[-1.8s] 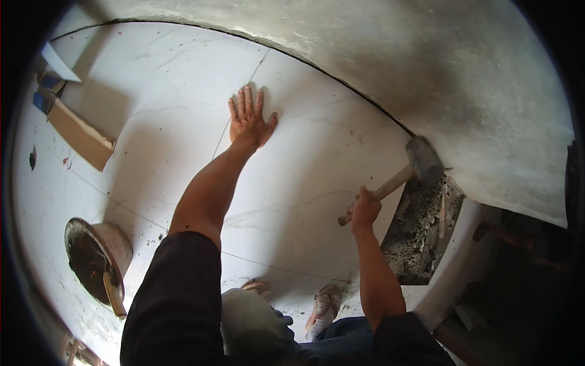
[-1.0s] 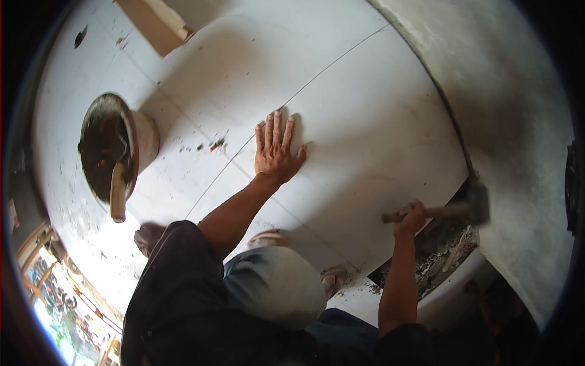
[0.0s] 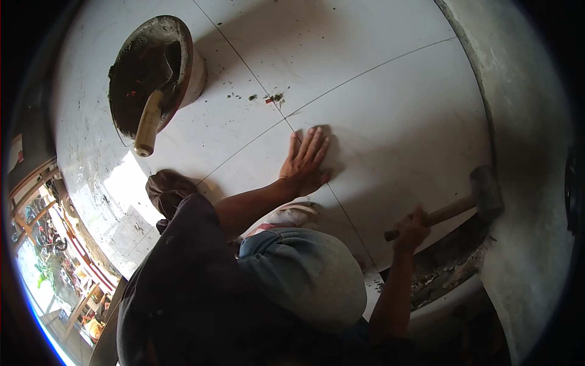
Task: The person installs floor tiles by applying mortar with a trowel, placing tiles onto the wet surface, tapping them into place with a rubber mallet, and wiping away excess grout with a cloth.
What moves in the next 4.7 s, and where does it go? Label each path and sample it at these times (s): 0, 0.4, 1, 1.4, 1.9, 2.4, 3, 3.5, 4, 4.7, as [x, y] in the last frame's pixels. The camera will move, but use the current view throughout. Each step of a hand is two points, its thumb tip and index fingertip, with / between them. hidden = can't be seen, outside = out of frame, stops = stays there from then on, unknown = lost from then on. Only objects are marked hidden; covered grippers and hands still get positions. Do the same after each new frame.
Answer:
rubber mallet with wooden handle: [464, 204] [412, 171] [455, 205] [420, 180] [426, 187] [429, 182] [453, 212] [462, 205] [444, 170] [483, 158]
right hand: [414, 205]/[409, 215] [389, 201]/[386, 213] [391, 206]/[387, 216] [391, 211]/[391, 219] [391, 209]/[391, 217] [393, 205]/[392, 215] [395, 211]/[395, 220] [405, 204]/[404, 212] [407, 200]/[407, 207] [442, 167]/[434, 180]

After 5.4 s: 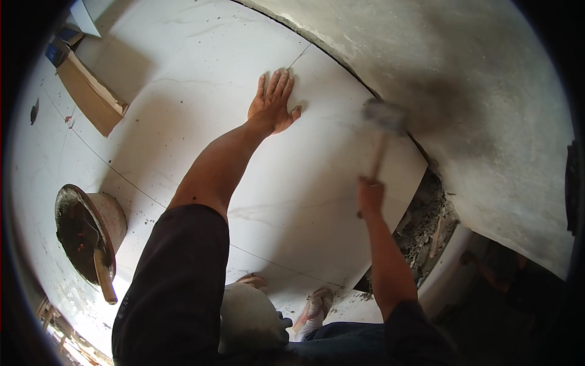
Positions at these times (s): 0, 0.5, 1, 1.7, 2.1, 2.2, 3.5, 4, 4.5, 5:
rubber mallet with wooden handle: [382, 138] [383, 145] [373, 145] [372, 146] [403, 150] [377, 151] [362, 182] [360, 220] [371, 206] [377, 227]
right hand: [365, 174]/[371, 182] [364, 178]/[365, 191] [362, 179]/[363, 191] [360, 179]/[358, 191] [358, 185]/[360, 191] [358, 184]/[359, 189] [359, 228]/[362, 230] [358, 258]/[361, 259] [349, 241]/[350, 249] [354, 252]/[355, 256]

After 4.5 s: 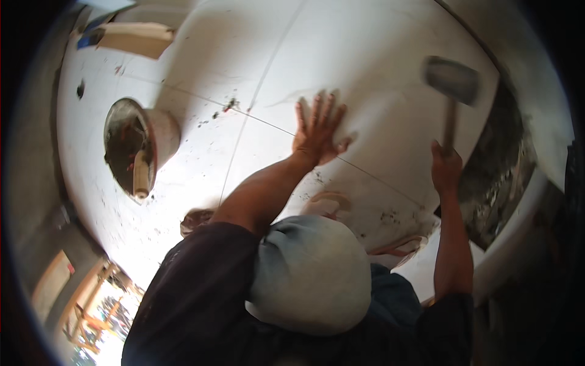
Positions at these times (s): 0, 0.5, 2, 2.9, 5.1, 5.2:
rubber mallet with wooden handle: [452, 103] [461, 135] [446, 132] [448, 138] [478, 148] [467, 144]
left hand: [353, 140]/[346, 105] [358, 148]/[363, 121] [361, 171]/[381, 140] [349, 127]/[335, 95] [348, 193]/[373, 175] [348, 193]/[375, 178]
right hand: [431, 145]/[433, 158] [437, 164]/[439, 172] [449, 161]/[448, 170] [420, 159]/[419, 163] [433, 170]/[430, 178] [431, 173]/[428, 180]

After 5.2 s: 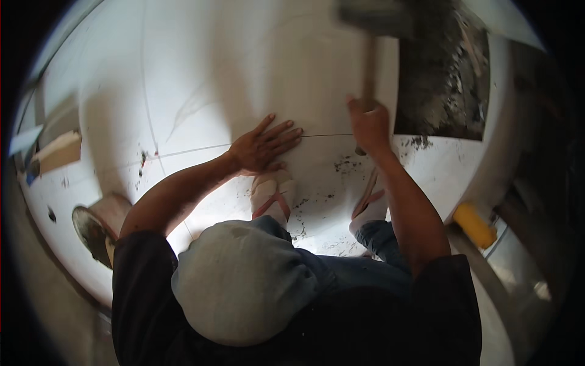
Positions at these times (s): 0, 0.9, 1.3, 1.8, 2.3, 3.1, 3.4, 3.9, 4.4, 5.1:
rubber mallet with wooden handle: [371, 44] [354, 72] [304, 57] [309, 68] [365, 81] [369, 64] [391, 76] [377, 97] [329, 93] [346, 58]
left hand: [284, 168]/[300, 138] [325, 133]/[342, 108] [299, 125]/[284, 84] [293, 119]/[269, 84] [272, 105]/[255, 82] [270, 102]/[253, 79] [273, 105]/[257, 83] unknown
right hand: [348, 98]/[354, 106] [381, 102]/[391, 103] [351, 81]/[353, 81] [348, 83]/[353, 82] [363, 97]/[361, 88] [363, 93]/[374, 94] [372, 95]/[376, 92] [361, 96]/[360, 86] [354, 104]/[356, 96] [364, 107]/[371, 113]

